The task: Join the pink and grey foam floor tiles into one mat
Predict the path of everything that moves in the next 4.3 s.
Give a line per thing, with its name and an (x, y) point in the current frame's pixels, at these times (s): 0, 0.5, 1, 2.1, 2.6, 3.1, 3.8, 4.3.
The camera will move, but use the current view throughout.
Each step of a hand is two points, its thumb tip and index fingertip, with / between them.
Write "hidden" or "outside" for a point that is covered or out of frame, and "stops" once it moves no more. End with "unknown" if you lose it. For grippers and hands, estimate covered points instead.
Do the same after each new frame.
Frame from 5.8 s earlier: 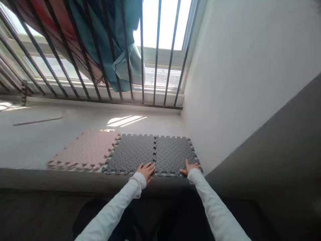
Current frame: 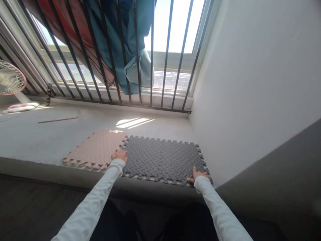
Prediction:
pink foam floor tile: (97, 149) (97, 149) (132, 146) (165, 145) (175, 134) (177, 130) stops
left hand: (126, 157)/(128, 153) (109, 163)/(113, 160) (154, 152)/(155, 147) unknown

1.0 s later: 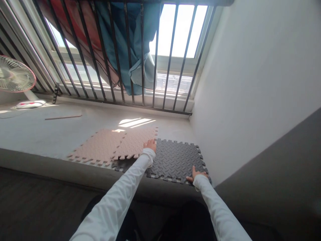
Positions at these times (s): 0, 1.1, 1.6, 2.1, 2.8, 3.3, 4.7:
pink foam floor tile: (135, 143) (166, 144) (176, 134) (178, 130) stops
right hand: (184, 177)/(194, 166) (175, 159)/(175, 161) (186, 146)/(185, 148) (189, 143)/(188, 145) (186, 145)/(185, 144) (181, 145)/(177, 142) (175, 145)/(171, 142)

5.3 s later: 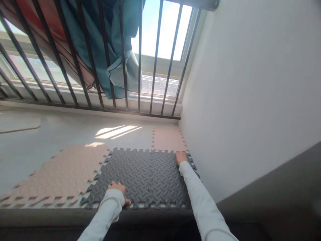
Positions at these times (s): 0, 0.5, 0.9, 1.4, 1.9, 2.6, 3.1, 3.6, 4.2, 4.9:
pink foam floor tile: (60, 173) (60, 173) (60, 173) (60, 173) (60, 173) (63, 175) (94, 139) (137, 136) stops
left hand: (128, 203)/(123, 189) (129, 204)/(122, 190) (129, 205)/(123, 189) (131, 206)/(124, 186) (124, 191)/(120, 185) (77, 195)/(78, 197) (113, 138)/(111, 137) (151, 146)/(150, 146) (141, 150)/(139, 148) (139, 150)/(137, 150)
right hand: (177, 154)/(175, 152) (179, 156)/(181, 153) (163, 158)/(157, 151) (156, 156)/(153, 152) (164, 176)/(163, 172) (164, 182)/(167, 176) (170, 186)/(174, 166) stops

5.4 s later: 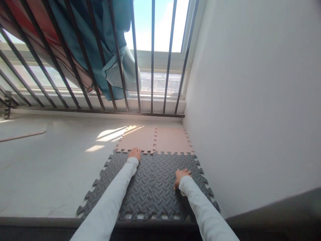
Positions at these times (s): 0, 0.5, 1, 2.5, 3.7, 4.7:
left hand: (140, 154)/(140, 151) (144, 155)/(141, 150) (137, 156)/(134, 150) (126, 154)/(126, 151) (133, 188)/(125, 166) (133, 188)/(124, 166)
right hand: (175, 194)/(179, 169) (175, 193)/(178, 169) (175, 193)/(179, 168) (176, 192)/(180, 172) (144, 158)/(149, 152) (155, 148)/(153, 148)

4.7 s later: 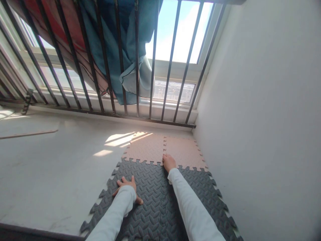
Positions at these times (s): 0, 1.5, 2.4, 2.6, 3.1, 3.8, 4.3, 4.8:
right hand: (165, 159)/(163, 159) (166, 153)/(163, 154) (165, 155)/(164, 154) (166, 154)/(164, 148) (163, 147)/(161, 143) (164, 144)/(163, 141) (166, 141)/(164, 139) (166, 159)/(164, 154)

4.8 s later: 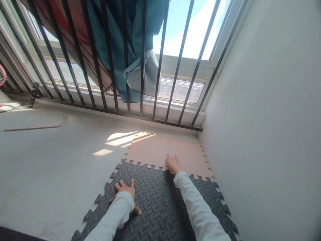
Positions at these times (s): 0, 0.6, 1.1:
right hand: (169, 165)/(166, 158) (170, 176)/(166, 170) (160, 176)/(157, 170)

